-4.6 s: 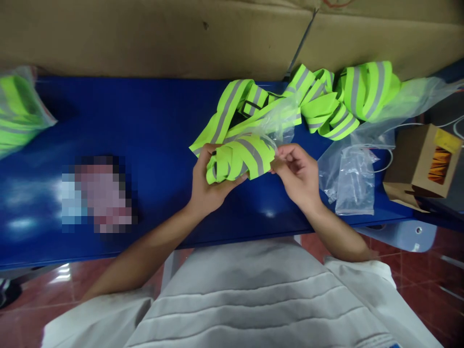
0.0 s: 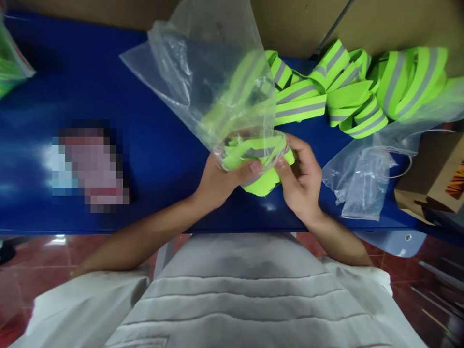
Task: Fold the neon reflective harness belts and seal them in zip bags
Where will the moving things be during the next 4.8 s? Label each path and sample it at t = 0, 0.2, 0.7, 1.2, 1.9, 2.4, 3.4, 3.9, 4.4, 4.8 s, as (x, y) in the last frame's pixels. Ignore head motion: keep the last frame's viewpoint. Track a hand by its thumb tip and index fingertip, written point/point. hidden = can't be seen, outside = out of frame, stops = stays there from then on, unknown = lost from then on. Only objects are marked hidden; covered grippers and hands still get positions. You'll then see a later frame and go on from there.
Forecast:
neon reflective harness belt: (258, 163) (261, 164) (263, 164) (266, 174) (273, 176) (258, 148) (252, 140) (266, 141) (278, 180) (257, 180)
clear zip bag: (214, 77) (210, 86) (223, 101) (233, 118) (250, 126) (233, 111) (253, 140) (269, 146) (284, 194) (258, 169)
left hand: (258, 164)/(257, 135) (261, 165)/(266, 143) (267, 163)/(281, 149) (256, 155)/(277, 152) (271, 178)/(290, 171) (243, 138)/(277, 148) (267, 164)/(285, 177) (280, 180)/(291, 189) unknown
right hand: (274, 162)/(275, 145) (277, 161)/(293, 149) (279, 159)/(290, 145) (272, 169)/(282, 144) (333, 139)/(309, 173) (251, 187)/(275, 142) (267, 163)/(287, 158) (284, 164)/(300, 179) (333, 181)/(320, 167) (291, 154)/(296, 157)

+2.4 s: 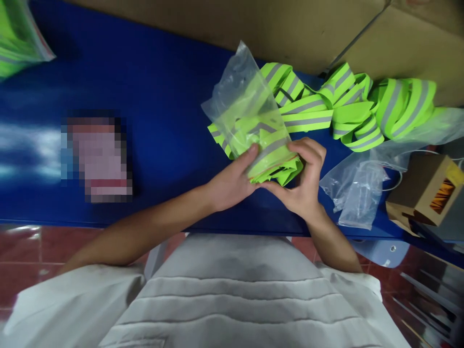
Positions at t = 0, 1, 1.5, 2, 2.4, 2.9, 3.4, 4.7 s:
neon reflective harness belt: (270, 153) (265, 144) (277, 147) (286, 184) (262, 183) (262, 180) (261, 181) (261, 194)
clear zip bag: (250, 116) (265, 144) (278, 152) (291, 197) (264, 173) (264, 172) (264, 173) (261, 189)
left hand: (259, 143)/(286, 154) (278, 168)/(291, 181) (289, 184)/(295, 193) unknown
right hand: (258, 189)/(287, 148) (276, 168)/(296, 164) (291, 170)/(306, 185) (342, 188)/(327, 174) (300, 161)/(303, 164) (305, 156)/(305, 155) (301, 159)/(302, 158) (286, 174)/(290, 174)

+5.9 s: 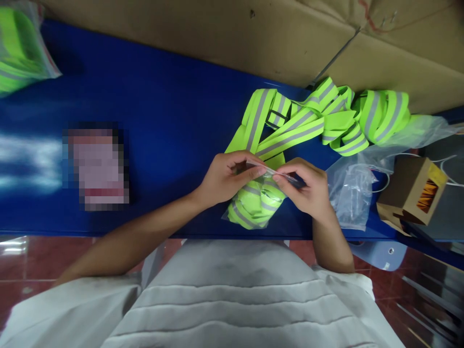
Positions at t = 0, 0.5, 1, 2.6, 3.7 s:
neon reflective harness belt: (255, 201) (253, 202) (255, 199) (69, 31) (69, 31)
clear zip bag: (255, 196) (253, 198) (255, 194) (54, 9) (54, 9)
neon reflective harness belt with black buckles: (273, 126) (273, 126) (273, 126) (273, 126) (243, 159)
right hand: (274, 179)/(276, 178) (270, 183)/(271, 179) (277, 175)/(277, 173) (349, 215)/(351, 201) (256, 169)/(251, 155)

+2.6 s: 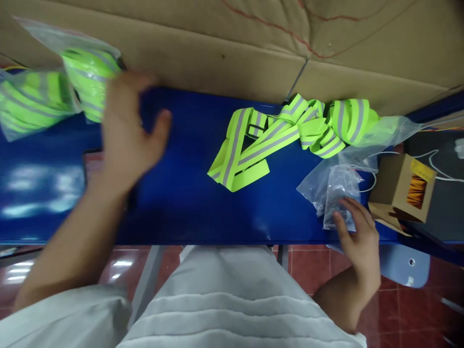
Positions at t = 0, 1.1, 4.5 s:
neon reflective harness belt with black buckles: (248, 147) (226, 166) (215, 181)
right hand: (337, 214)/(338, 201) (239, 174)/(235, 163) unknown

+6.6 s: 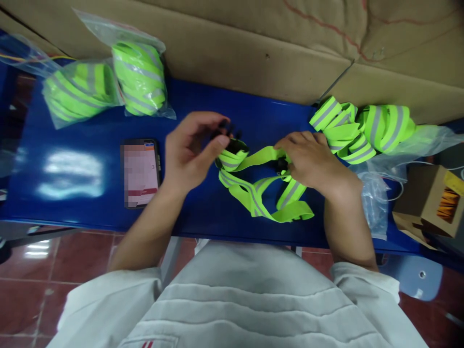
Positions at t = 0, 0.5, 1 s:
neon reflective harness belt with black buckles: (260, 181) (234, 136) (251, 122)
right hand: (289, 164)/(276, 154) (302, 155)/(302, 144) (338, 149)/(320, 129)

